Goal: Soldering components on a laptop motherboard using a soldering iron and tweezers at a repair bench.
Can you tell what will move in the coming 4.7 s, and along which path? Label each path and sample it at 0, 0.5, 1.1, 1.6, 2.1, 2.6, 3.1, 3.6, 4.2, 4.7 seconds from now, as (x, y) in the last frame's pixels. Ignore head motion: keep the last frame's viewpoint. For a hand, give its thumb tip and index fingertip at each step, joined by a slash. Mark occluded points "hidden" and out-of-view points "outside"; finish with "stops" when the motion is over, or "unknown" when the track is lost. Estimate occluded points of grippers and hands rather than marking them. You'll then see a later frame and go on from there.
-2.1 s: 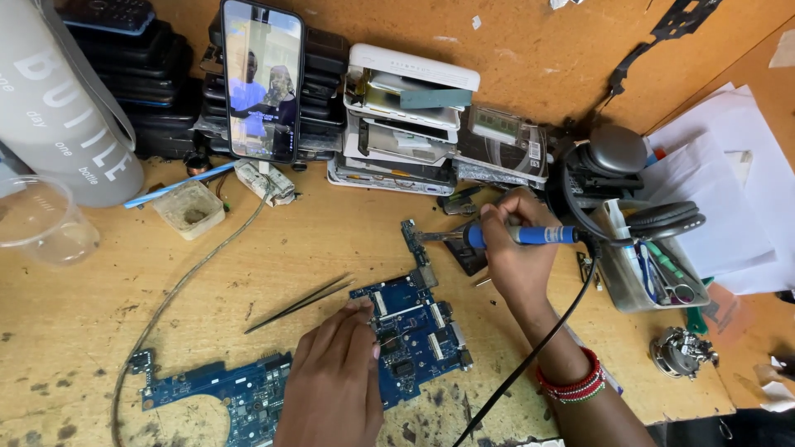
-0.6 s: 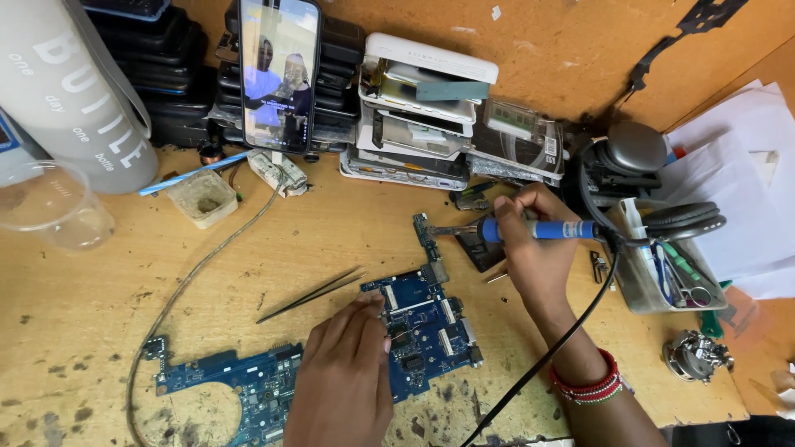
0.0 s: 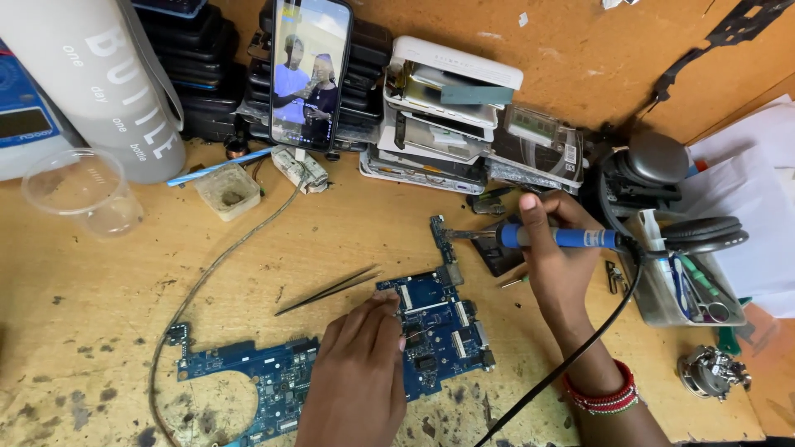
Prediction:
blue soldering iron: (535, 237) (555, 228) (543, 229) (542, 235) (544, 241) (540, 237) stops
right hand: (528, 195)/(532, 236) (548, 195)/(551, 223) (527, 203)/(536, 214) (567, 196)/(537, 230) (576, 194)/(539, 236) (570, 190)/(535, 231) (568, 188)/(536, 229) (565, 188)/(533, 228) stops

